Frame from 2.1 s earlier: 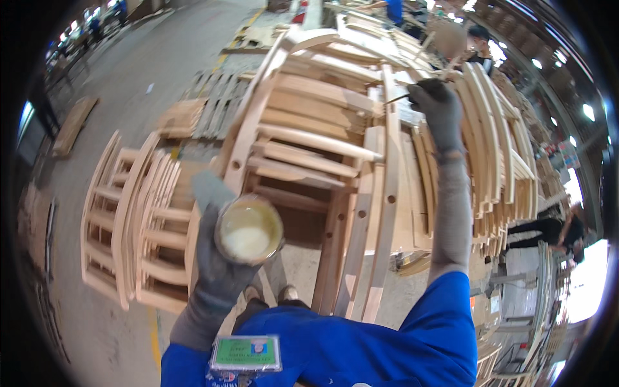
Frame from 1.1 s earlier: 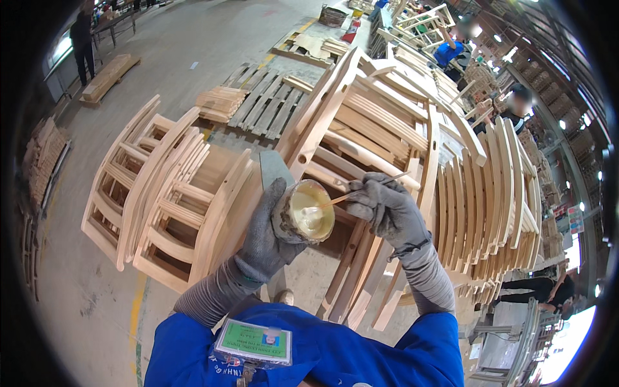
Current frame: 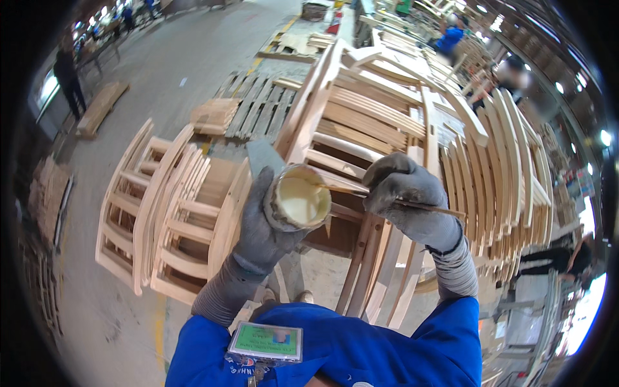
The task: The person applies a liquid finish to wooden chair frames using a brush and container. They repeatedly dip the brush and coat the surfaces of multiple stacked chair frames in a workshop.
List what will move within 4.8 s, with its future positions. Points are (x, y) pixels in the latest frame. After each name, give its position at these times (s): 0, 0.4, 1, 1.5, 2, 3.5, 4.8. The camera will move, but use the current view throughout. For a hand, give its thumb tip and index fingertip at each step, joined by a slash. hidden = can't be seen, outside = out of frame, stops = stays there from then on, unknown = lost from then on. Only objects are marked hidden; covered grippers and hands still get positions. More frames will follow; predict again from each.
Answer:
small round cup of glue: (298, 198) (289, 222) (279, 221) (280, 224) (289, 240) (265, 203) (294, 235)
thin wooden applicator brush: (392, 200) (504, 115) (496, 107) (498, 170) (394, 242) (362, 163) (388, 254)
flat gray metal scraper: (264, 159) (260, 183) (247, 185) (240, 186) (237, 190) (223, 171) (258, 193)
wooden chair section with curved arms: (411, 70) (420, 77) (422, 75) (437, 82) stops
left hand: (262, 173)/(302, 169) (254, 197)/(293, 192) (241, 202)/(279, 194) (235, 207)/(274, 192) (243, 219)/(277, 201) (226, 189)/(256, 172) (254, 215)/(290, 204)
right hand: (371, 205)/(376, 202) (481, 155)/(484, 137) (479, 130)/(488, 124) (486, 158)/(482, 141) (371, 253)/(378, 237) (383, 167)/(379, 156) (380, 261)/(387, 248)

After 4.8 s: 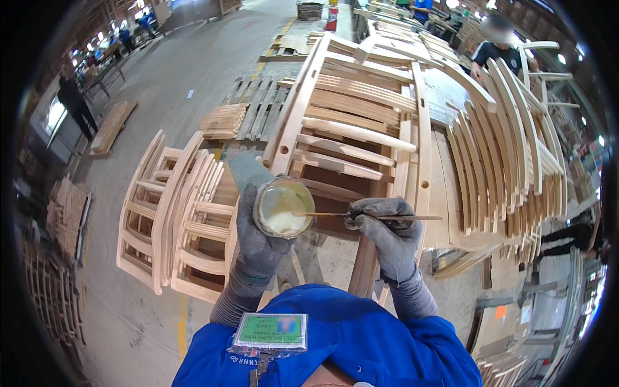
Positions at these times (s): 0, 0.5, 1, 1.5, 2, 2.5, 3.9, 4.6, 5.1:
small round cup of glue: (284, 208) (286, 219) (287, 219) (285, 198) (282, 179) (243, 190) (232, 197) (328, 249) (430, 338)
thin wooden applicator brush: (369, 216) (387, 226) (383, 227) (373, 212) (364, 135) (340, 50) (348, 48) (400, 282) (498, 379)
flat gray metal scraper: (249, 171) (248, 178) (239, 170) (236, 157) (242, 156) (211, 167) (198, 175) (307, 197) (432, 305)
left hand: (247, 191)/(278, 179) (245, 202)/(279, 184) (240, 202)/(270, 176) (258, 204)/(259, 172) (244, 173)/(265, 157) (220, 184)/(229, 171) (200, 191)/(222, 174) (299, 216)/(335, 216) (422, 317)/(444, 319)
right hand: (362, 223)/(368, 210) (384, 233)/(393, 219) (388, 230)/(395, 215) (380, 215)/(385, 204) (375, 122)/(373, 122) (333, 43)/(337, 47) (344, 46)/(343, 44) (373, 280)/(404, 285) (489, 381)/(497, 379)

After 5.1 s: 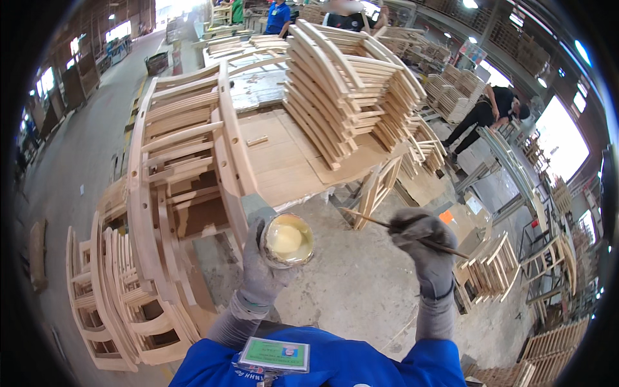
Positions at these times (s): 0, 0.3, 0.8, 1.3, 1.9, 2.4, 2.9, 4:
small round cup of glue: (287, 241) (355, 224) (374, 151) (384, 126) (396, 127) (402, 133) (433, 139) (404, 129)
thin wooden applicator brush: (404, 233) (486, 276) (460, 265) hidden hidden hidden (422, 307) (426, 305)
flat gray metal scraper: (256, 208) (330, 195) (359, 130) (371, 108) (381, 112) (393, 116) hidden (399, 112)
left hand: (256, 223)/(284, 216) (329, 204)/(355, 201) (356, 136)/(374, 136) (371, 113)/(387, 115) (382, 118)/(394, 117) (389, 118)/(400, 122) (445, 146)/(450, 155) (396, 118)/(405, 122)
right hand: (395, 242)/(403, 234) (487, 275)/(491, 269) (458, 270)/(458, 269) (410, 287)/(410, 291) (429, 277)/(431, 279) (422, 302)/(424, 303) (423, 304)/(420, 308) (419, 305)/(416, 309)

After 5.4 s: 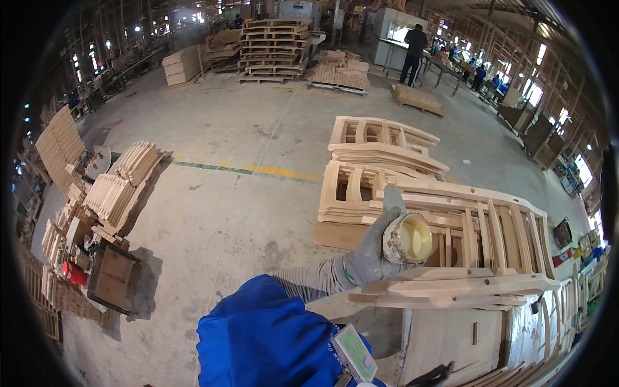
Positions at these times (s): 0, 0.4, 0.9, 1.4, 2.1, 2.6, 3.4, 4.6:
small round cup of glue: (408, 239) (395, 223) (380, 218) (318, 209) (295, 186) (305, 198) (350, 210) (448, 331)
flat gray metal scraper: (393, 198) (380, 190) (358, 186) (288, 182) (280, 175) (274, 170) (324, 176) (462, 306)
left hand: (394, 212)/(417, 218) (379, 198)/(403, 201) (358, 195)/(385, 195) (291, 190)/(319, 183) (295, 173)/(309, 168) (279, 181)/(308, 174) (324, 187)/(355, 183) (457, 310)/(465, 320)
right hand: (438, 367)/(451, 364) outside/(500, 381) (488, 353)/(499, 341) (486, 334)/(493, 322) (569, 305)/(568, 301) (504, 329)/(507, 323) (494, 339)/(494, 331) unknown

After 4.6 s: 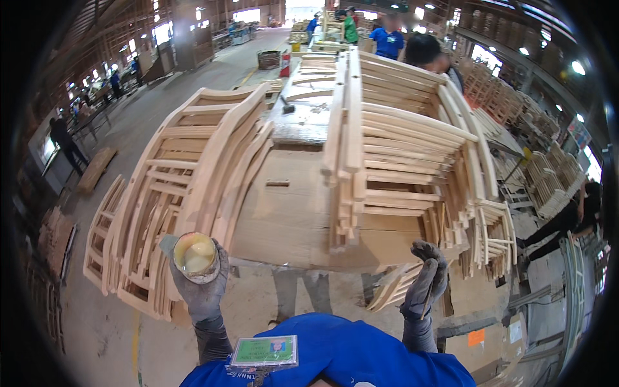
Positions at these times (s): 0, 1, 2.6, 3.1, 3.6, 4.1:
small round cup of glue: (196, 257) (238, 264) outside outside outside outside
thin wooden applicator brush: (428, 293) (426, 155) hidden hidden hidden hidden
flat gray metal scraper: (169, 245) (202, 258) outside outside outside outside
left hand: (173, 251)/(189, 239) (209, 268)/(224, 244) outside outside outside outside
right hand: (432, 261)/(427, 244) (417, 178)/(425, 163) unknown

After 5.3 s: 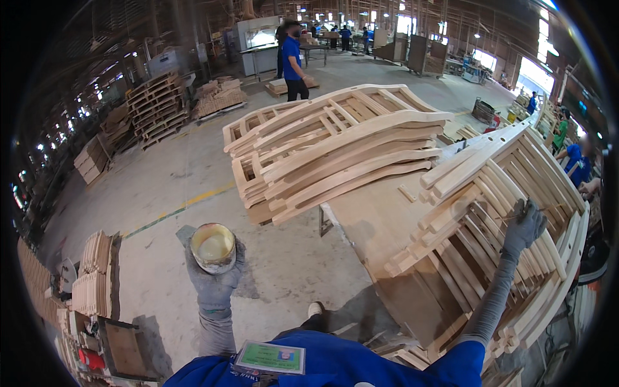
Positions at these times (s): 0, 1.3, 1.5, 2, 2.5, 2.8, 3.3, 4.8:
small round cup of glue: (214, 248) (227, 244) (223, 243) (220, 241) (226, 247) (226, 248) (228, 249) (229, 254)
thin wooden applicator brush: (513, 215) (534, 209) stops
flat gray metal scraper: (186, 235) (202, 231) (199, 228) (197, 226) (203, 231) (204, 232) (204, 233) (205, 238)
left hand: (188, 244)/(208, 229) (224, 238)/(229, 226) (214, 232)/(222, 222) (204, 232)/(218, 222) (209, 237)/(221, 227) (212, 238)/(224, 229) (211, 239)/(224, 230) (210, 245)/(224, 236)

